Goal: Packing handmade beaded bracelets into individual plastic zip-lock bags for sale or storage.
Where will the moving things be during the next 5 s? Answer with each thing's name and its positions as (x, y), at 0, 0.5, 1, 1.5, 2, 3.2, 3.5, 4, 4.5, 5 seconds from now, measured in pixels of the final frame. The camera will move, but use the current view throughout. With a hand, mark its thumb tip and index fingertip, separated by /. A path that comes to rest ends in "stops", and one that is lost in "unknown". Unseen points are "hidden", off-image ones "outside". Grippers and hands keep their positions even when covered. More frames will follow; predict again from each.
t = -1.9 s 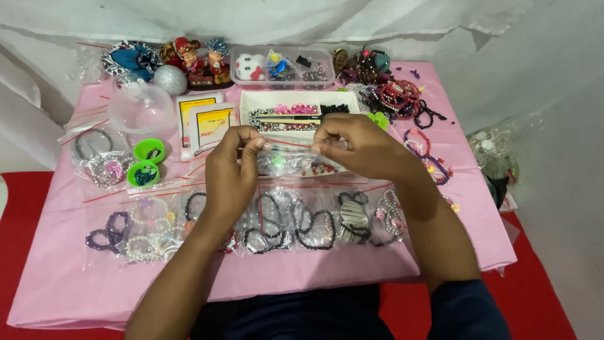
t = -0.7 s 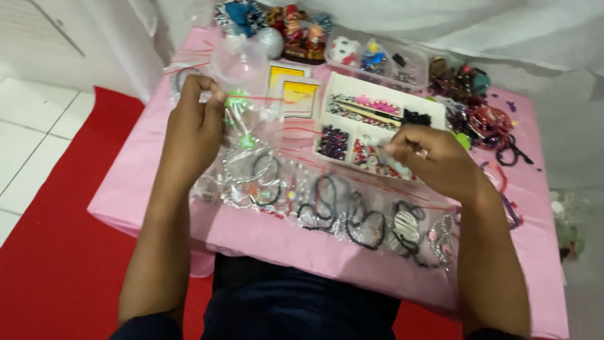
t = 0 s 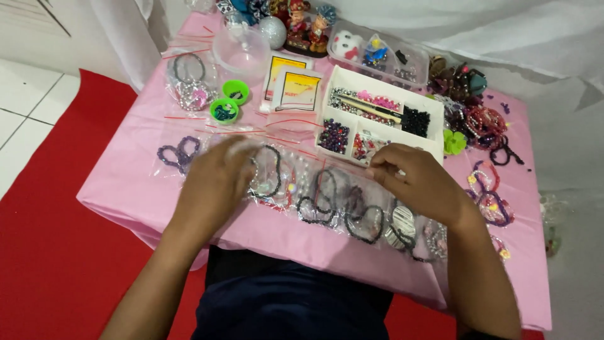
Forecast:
zip bag with silver bead bracelet and green charm: (236, 170) (243, 170) (251, 171) stops
clear zip bag with red seal: hidden hidden (380, 206) (369, 209) (385, 219) (379, 219) (369, 214) (362, 219) (387, 223) (378, 238)
left hand: (251, 168)/(255, 146) (268, 177)/(278, 157) (354, 196)/(350, 161) (341, 201)/(353, 210) (370, 228)/(360, 231) (371, 245)/(362, 254) (346, 223)/(333, 236) (368, 246)/(356, 249) (345, 220)/(332, 191) (349, 216)/(344, 225)
right hand: (370, 170)/(371, 170) (345, 204)/(346, 195) (387, 207)/(379, 209) (392, 215)/(379, 213) (397, 229)/(390, 225) (375, 245)/(381, 260) (378, 237)/(387, 253) (358, 236)/(357, 209) (393, 248)/(397, 216) (400, 252)/(391, 236)

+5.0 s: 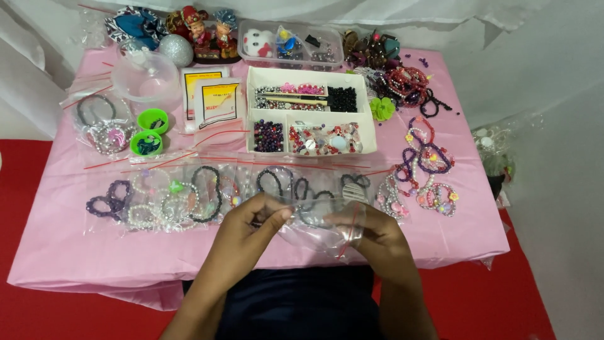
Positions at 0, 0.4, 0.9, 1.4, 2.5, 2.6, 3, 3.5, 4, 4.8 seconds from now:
clear zip bag with red seal: (319, 225) (316, 231) (317, 228) (322, 219) (323, 218) (324, 218) (318, 221) (316, 220) (318, 205) (328, 228)
left hand: (287, 213)/(286, 222) (292, 220)/(274, 230) (315, 220)/(287, 227) (300, 222)/(304, 201) (292, 215)/(259, 222) (296, 218)/(267, 226) (293, 213)/(289, 219) (285, 205)/(260, 217) (271, 195)/(278, 182) (331, 266)/(341, 202)
right hand: (340, 232)/(328, 219) (334, 254)/(325, 205) (322, 255)/(325, 209) (336, 245)/(344, 196) (336, 246)/(346, 199) (335, 249)/(346, 201) (333, 251)/(342, 203) (332, 249)/(337, 204) (330, 239)/(340, 193) (317, 241)/(321, 210)

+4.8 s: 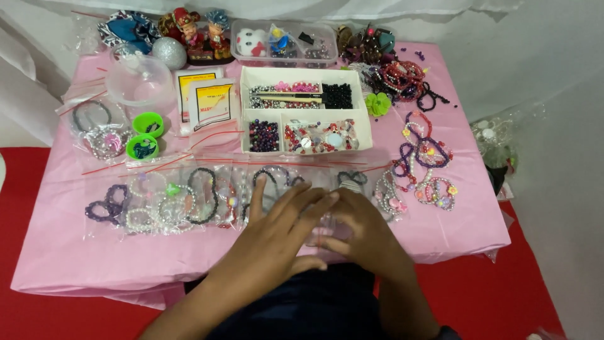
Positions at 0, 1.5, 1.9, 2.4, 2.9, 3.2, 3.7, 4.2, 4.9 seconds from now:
clear zip bag with red seal: (323, 227) hidden hidden hidden hidden hidden hidden hidden (275, 197)
purple bead bracelet: (431, 154) (434, 157) (454, 152) (486, 160) (476, 155) (472, 142) (453, 156) (384, 201) (363, 200)
white pearl bracelet: (423, 172) (423, 172) (429, 162) (456, 158) (415, 147) (413, 149) (409, 152) (404, 157) (404, 157)
left hand: (327, 265)/(333, 200) (431, 205)/(431, 203) (414, 176)/(419, 166) (463, 163)/(463, 146) (413, 145)/(418, 135) (447, 141)/(450, 127) (428, 159)/(427, 150) (289, 201)/(274, 182) (261, 195)/(261, 174)
right hand: (312, 240)/(315, 209) (427, 164)/(426, 135) (440, 156)/(436, 143) (462, 150)/(462, 134) (474, 139)/(471, 134) (489, 131)/(480, 130) (476, 155)/(469, 147) (410, 192)/(399, 181) (387, 192)/(376, 184)

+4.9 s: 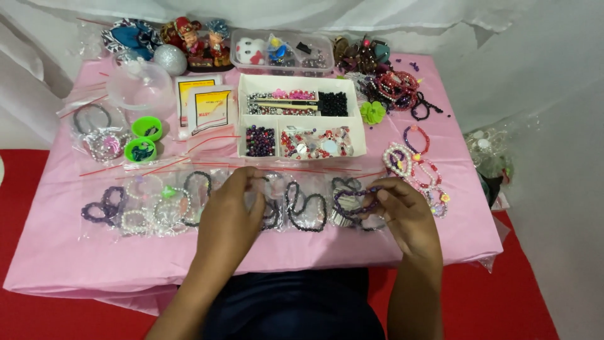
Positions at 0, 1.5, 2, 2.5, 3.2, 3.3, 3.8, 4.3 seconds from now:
clear zip bag with red seal: (272, 196) (295, 227) (292, 231) (294, 228) (290, 220) (290, 218) (299, 202) (302, 206)
purple bead bracelet: (359, 201) (316, 170) (305, 189) (302, 206) (294, 216) (294, 214) (302, 206) (302, 215)
left hand: (258, 195)/(258, 174) (277, 205)/(292, 190) (284, 211)/(295, 194) (289, 213)/(295, 191) (288, 207)/(291, 184) (285, 203)/(290, 181) (291, 221)/(292, 194) (294, 227)/(295, 220)
right hand: (382, 194)/(371, 186) (328, 153)/(311, 149) (318, 166)/(304, 154) (306, 183)/(297, 164) (300, 181)/(293, 180) (302, 179)/(294, 180) (314, 164)/(308, 166) (314, 161)/(310, 167)

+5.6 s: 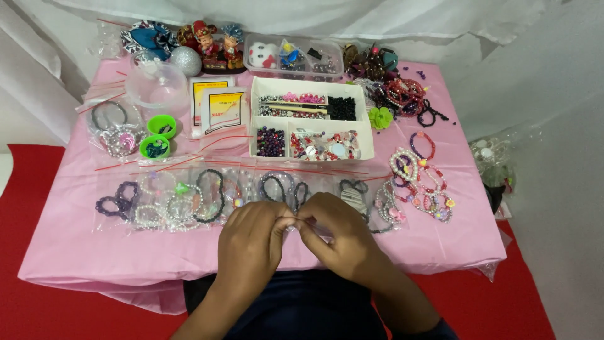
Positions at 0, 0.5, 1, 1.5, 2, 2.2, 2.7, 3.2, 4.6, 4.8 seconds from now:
clear zip bag with red seal: (294, 229) (298, 220) (295, 221) (302, 229) (258, 201) (225, 188) (219, 189) (210, 191) stops
purple bead bracelet: hidden hidden (294, 223) (295, 246) (258, 219) (225, 198) (215, 194) (207, 195) stops
left hand: (289, 217)/(289, 218) (276, 206)/(277, 207) (267, 203)/(269, 206) (291, 250)/(287, 207) (240, 218)/(228, 201) (204, 205)/(179, 192) (203, 202)/(199, 189) (250, 213)/(253, 203) (306, 230)/(311, 215) (248, 183)/(245, 174)
right hand: (299, 223)/(300, 226) (316, 224)/(317, 228) (322, 228)/(326, 233) (340, 233)/(341, 238) (270, 216)/(273, 198) (238, 199)/(246, 179) (234, 194)/(233, 191) (446, 177)/(440, 174) (375, 224)/(375, 220) (394, 207)/(392, 203)

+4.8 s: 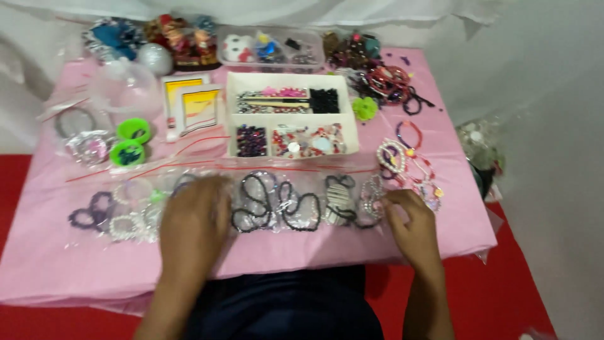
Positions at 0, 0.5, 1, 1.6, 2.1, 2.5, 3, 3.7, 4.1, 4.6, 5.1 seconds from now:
clear zip bag with red seal: hidden hidden (195, 128) (192, 132) (188, 132) (189, 134) (193, 131) (205, 87) (268, 60) (291, 142) (279, 198)
left hand: (230, 190)/(226, 180) (193, 137)/(190, 135) (182, 118)/(183, 113) (183, 120)/(183, 115) (177, 142)/(173, 125) (175, 133)/(175, 128) (175, 133)/(174, 126) (168, 134)/(170, 130) (173, 142)/(173, 139) (239, 173)/(237, 128) (252, 200)/(244, 178)
right hand: (384, 203)/(381, 200) (310, 211)/(310, 213) (205, 135)/(200, 127) (208, 132)/(205, 128) (207, 138)/(210, 139) (207, 144)/(213, 137) (210, 136)/(212, 133) (249, 66)/(246, 62) (311, 71)/(310, 71) (338, 145)/(336, 148) (319, 201)/(313, 206)

